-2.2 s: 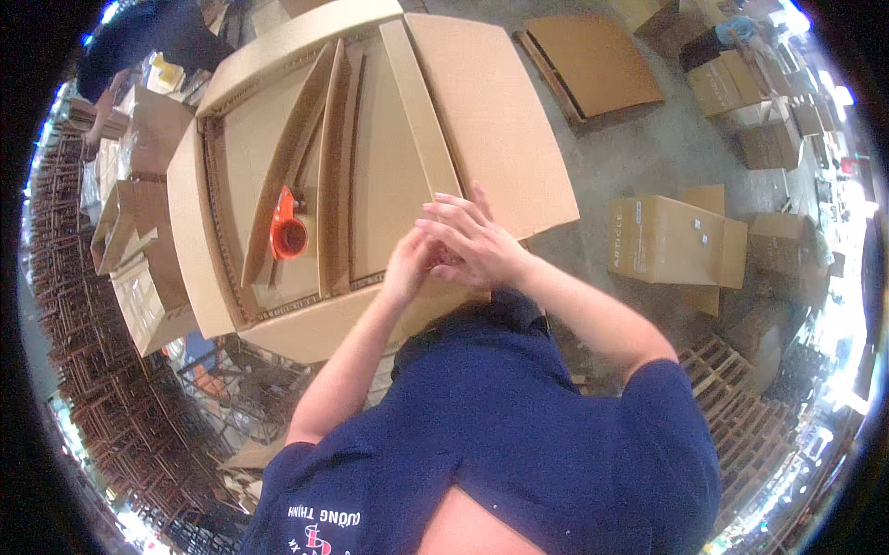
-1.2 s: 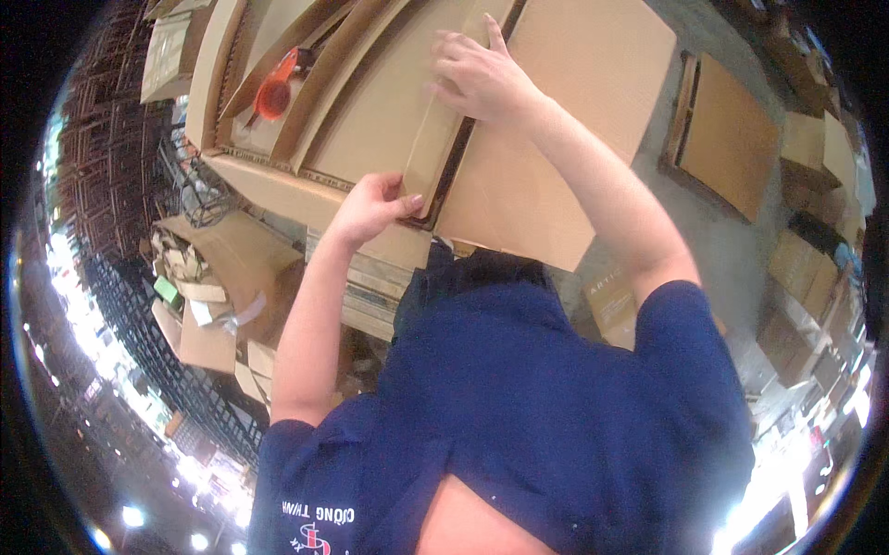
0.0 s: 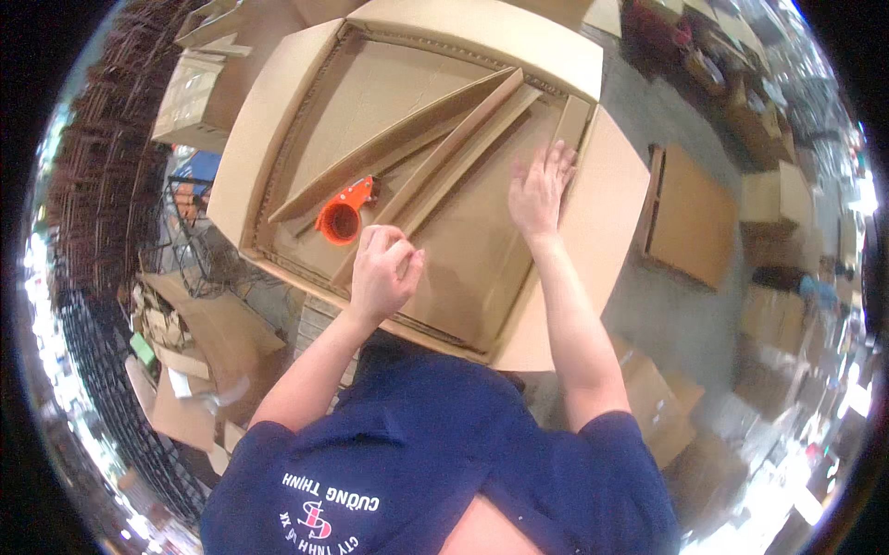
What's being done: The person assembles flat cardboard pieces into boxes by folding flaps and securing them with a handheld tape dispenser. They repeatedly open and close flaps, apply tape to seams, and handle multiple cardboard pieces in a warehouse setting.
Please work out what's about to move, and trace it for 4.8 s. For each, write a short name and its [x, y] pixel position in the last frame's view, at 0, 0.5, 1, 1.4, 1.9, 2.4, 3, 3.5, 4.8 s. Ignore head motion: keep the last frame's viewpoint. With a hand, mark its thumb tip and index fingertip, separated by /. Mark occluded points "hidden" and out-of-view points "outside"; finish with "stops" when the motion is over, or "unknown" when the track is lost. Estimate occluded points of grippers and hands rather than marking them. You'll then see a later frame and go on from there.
folded cardboard edge strip: [542, 229] [532, 250] [525, 211] stops
folded cardboard edge strip: [447, 164] [419, 185] [420, 207] [288, 158] [280, 162] [286, 173] [259, 185] [241, 263] [241, 263]
folded cardboard edge strip: [389, 143] [389, 143] [389, 143] [389, 143] [389, 143] [389, 143] [389, 143] [389, 143] [340, 369]
left hand: [416, 257]/[408, 258] [355, 295]/[351, 282] [362, 300]/[361, 287] [279, 302]/[260, 229] [256, 275]/[247, 210] [260, 255]/[254, 211] [248, 262]/[248, 258] [241, 269]/[237, 282] [289, 370]/[320, 362]
right hand: [504, 150]/[536, 115] [525, 177]/[549, 148] [429, 186]/[458, 175] [306, 130]/[322, 117] [305, 107]/[328, 105] [297, 95]/[325, 58] [309, 222]/[327, 225] [289, 235]/[311, 242] [540, 365]/[545, 350]

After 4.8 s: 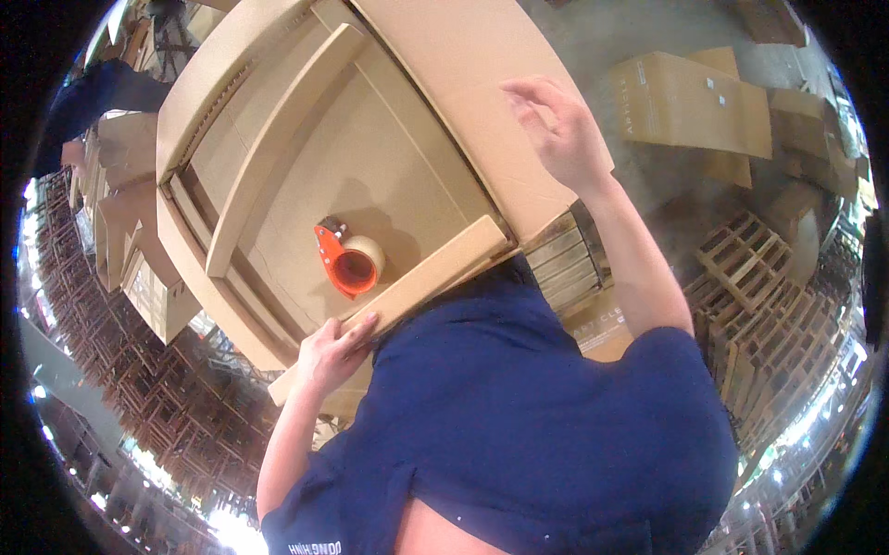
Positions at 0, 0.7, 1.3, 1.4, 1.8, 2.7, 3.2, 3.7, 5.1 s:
folded cardboard edge strip: [396, 302] [390, 305] [382, 335] [384, 336] [372, 373] [385, 376] stops
folded cardboard edge strip: [271, 139] [271, 139] [271, 139] [271, 139] [271, 139] [307, 183] [270, 131] [285, 124] [299, 117]
left hand: [363, 347]/[371, 313] [387, 324]/[404, 296] [368, 320]/[369, 328] [369, 325]/[372, 333] [351, 352]/[352, 357] [310, 316]/[316, 322] [203, 227]/[186, 229] [207, 196]/[191, 194] [238, 176]/[230, 160]
right hand: [513, 101]/[505, 89] [432, 193]/[425, 140] [464, 218]/[446, 187] [469, 223]/[450, 191] [475, 238]/[458, 209] [324, 197]/[292, 176] [285, 131]/[260, 115] [279, 131]/[260, 121] [291, 150]/[273, 121]

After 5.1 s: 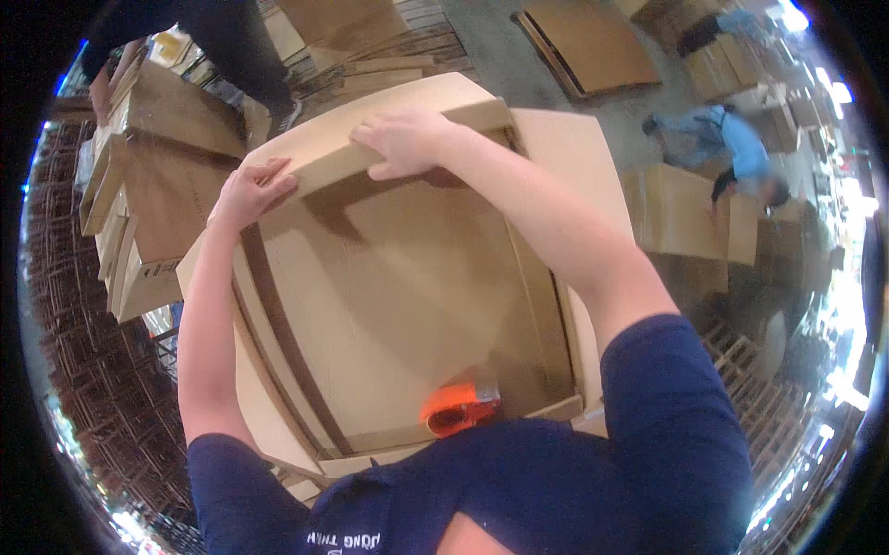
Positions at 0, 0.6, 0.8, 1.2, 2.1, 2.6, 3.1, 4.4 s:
large cardboard box: [410, 284] [410, 284] [440, 309] [414, 325] [445, 341] [454, 366] [421, 338] [457, 359]
orange tape dispenser: [458, 408] [458, 408] [458, 408] [342, 452] [426, 531] [514, 554] [462, 470] [449, 470]
folded cardboard edge strip: [368, 150] [374, 183] [371, 210] [371, 210] hidden hidden hidden hidden
left hand: [292, 181]/[284, 161] [275, 205]/[252, 179] [456, 429]/[454, 377] [335, 445]/[334, 432] [425, 519]/[416, 517] [499, 533]/[486, 521] [457, 452]/[452, 426] [324, 277]/[315, 270]
right hand: [371, 178]/[357, 140] [471, 193]/[474, 146] [674, 366]/[666, 361] [581, 439]/[583, 396] [432, 448]/[392, 442] [429, 445]/[391, 436] [555, 103]/[531, 100] [522, 386]/[505, 367]

